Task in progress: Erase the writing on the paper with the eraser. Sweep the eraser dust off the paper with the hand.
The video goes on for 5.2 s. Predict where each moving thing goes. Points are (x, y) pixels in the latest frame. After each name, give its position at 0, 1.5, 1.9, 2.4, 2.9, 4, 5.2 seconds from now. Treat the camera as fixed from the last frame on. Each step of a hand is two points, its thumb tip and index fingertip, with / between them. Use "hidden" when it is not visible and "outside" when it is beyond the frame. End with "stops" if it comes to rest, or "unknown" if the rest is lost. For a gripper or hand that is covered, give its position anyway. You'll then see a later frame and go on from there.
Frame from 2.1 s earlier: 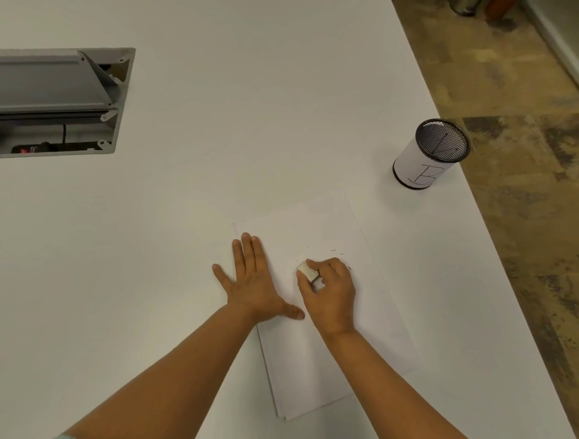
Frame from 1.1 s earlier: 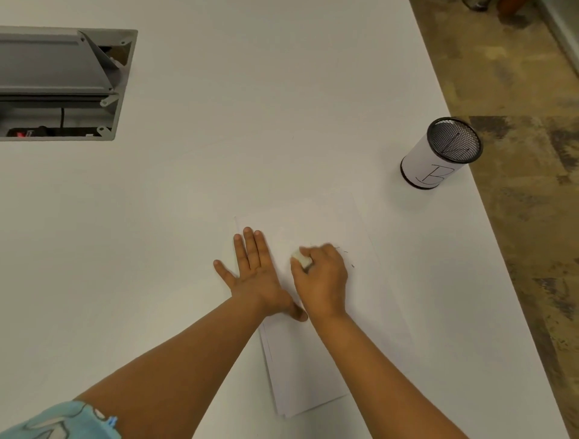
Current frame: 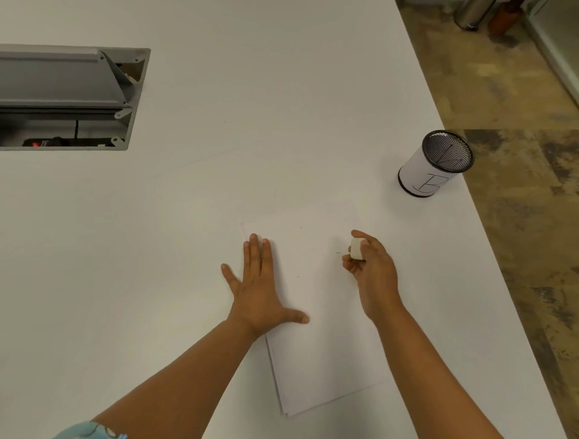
white eraser: (357, 248) (351, 252) (348, 242) (345, 230) (370, 180) stops
left hand: (316, 317)/(262, 238) (287, 332)/(267, 290) (284, 331)/(267, 287) (285, 330)/(267, 287) (284, 332)/(266, 287) stops
right hand: (363, 244)/(352, 234) (327, 245)/(334, 246) (327, 234)/(336, 236) (348, 219)/(332, 229) (378, 186)/(371, 171) (398, 238)/(426, 222) (392, 261)/(425, 243)

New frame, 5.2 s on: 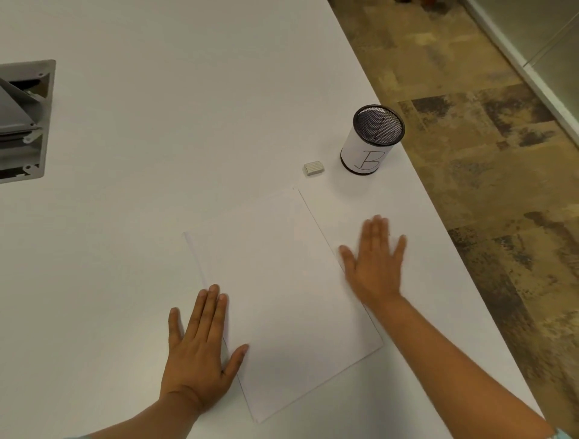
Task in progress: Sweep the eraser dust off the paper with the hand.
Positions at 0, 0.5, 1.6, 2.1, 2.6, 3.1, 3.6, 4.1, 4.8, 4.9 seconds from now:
stack of white paper: (279, 297) (279, 297) (279, 297) (279, 297) (279, 297) (275, 295) (273, 293) (252, 283) (250, 280) (248, 279)
left hand: (242, 335)/(218, 295) (241, 336)/(219, 295) (239, 343)/(223, 312) (242, 335)/(218, 295) (236, 333)/(215, 292) (213, 322)/(192, 296) (213, 296)/(196, 280) (190, 269)/(173, 258) (184, 268)/(167, 253) (184, 267)/(167, 253)
right hand: (345, 243)/(374, 220) (336, 255)/(357, 225) (175, 324)/(171, 279) (323, 235)/(348, 213) (367, 270)/(360, 257) (345, 292)/(350, 267) (339, 296)/(346, 270) (313, 296)/(322, 270) (303, 273)/(311, 243) (301, 269)/(308, 240)

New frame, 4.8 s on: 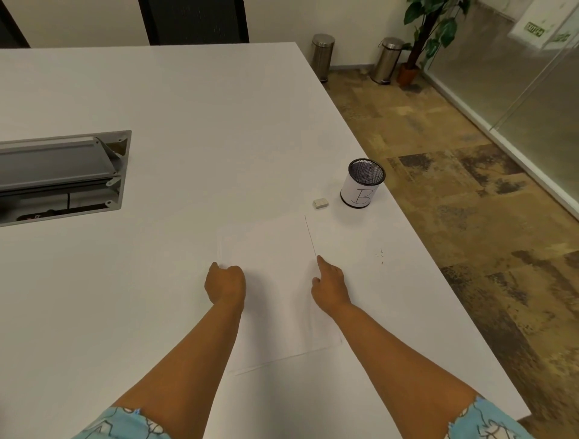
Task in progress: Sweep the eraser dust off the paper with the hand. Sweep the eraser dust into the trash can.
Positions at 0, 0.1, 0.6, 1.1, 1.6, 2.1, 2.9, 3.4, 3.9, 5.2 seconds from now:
stack of white paper: (274, 287) (272, 286) (268, 273) (269, 274) (272, 271) stops
left hand: (226, 273)/(211, 264) (226, 273)/(211, 264) (241, 253)/(218, 247) (225, 257)/(208, 249) (307, 250)/(290, 230) (395, 257)/(355, 241) (407, 260)/(368, 242) (425, 230)/(406, 208) (403, 235)/(368, 222) (419, 227)/(386, 214)
right hand: (316, 279)/(321, 256) (315, 276)/(319, 254) (310, 266)/(314, 246) (306, 262)/(317, 248) (336, 247)/(337, 236) (412, 249)/(406, 233) (424, 232)/(419, 225) (427, 233)/(419, 227) (426, 232)/(418, 228) (423, 223)/(421, 220)

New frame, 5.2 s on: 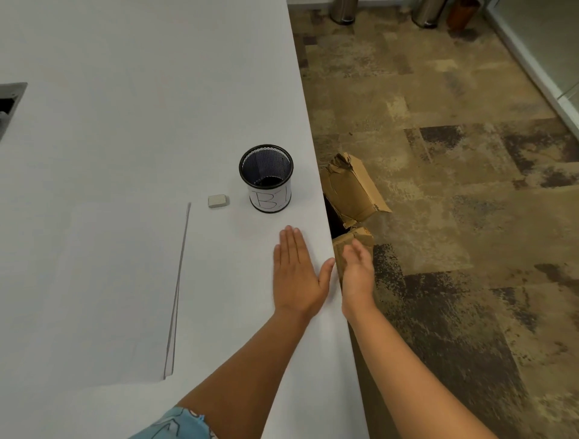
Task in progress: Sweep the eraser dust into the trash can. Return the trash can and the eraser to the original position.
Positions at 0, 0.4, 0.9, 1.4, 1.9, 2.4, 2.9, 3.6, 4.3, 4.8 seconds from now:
black mesh cup labeled B: (267, 178) (265, 176) (334, 171) (358, 267) (360, 266) (355, 264) (355, 264) (354, 264) (380, 222) (293, 178)
left hand: (328, 255)/(293, 227) (321, 251)/(292, 224) (316, 251)/(291, 223) (265, 302)/(217, 280) (376, 272)/(341, 234) (312, 242)/(280, 211) (336, 262)/(305, 230) (266, 269)/(226, 245) (337, 219)/(332, 195) (176, 228)/(172, 210)
right hand: (344, 245)/(351, 237) (242, 203)/(295, 141) (318, 191)/(389, 156) (343, 285)/(369, 250) (361, 269)/(365, 252) (340, 281)/(370, 251) (339, 279)/(366, 252) (335, 280)/(366, 251) (350, 223)/(399, 205) (269, 188)/(310, 159)

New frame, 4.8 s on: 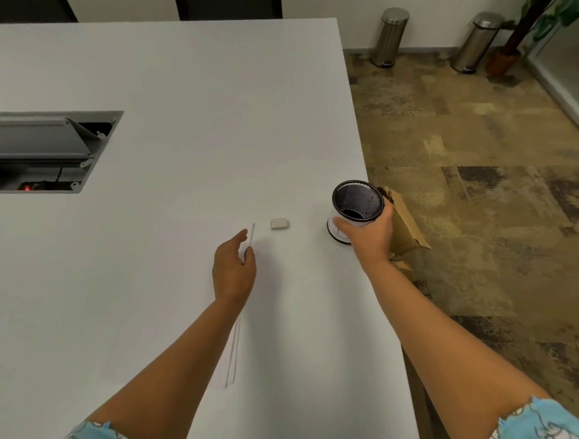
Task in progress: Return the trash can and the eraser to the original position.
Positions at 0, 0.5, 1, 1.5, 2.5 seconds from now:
white eraser: (280, 224) (280, 224) (280, 224) (278, 225) (264, 229)
left hand: (246, 246)/(243, 230) (224, 250)/(220, 232) (180, 246)/(163, 233) (163, 247)/(139, 243) (137, 268)/(124, 267)
right hand: (334, 218)/(373, 195) (322, 220)/(370, 197) (270, 226)/(294, 213) (269, 226)/(296, 212) (239, 276)/(249, 257)

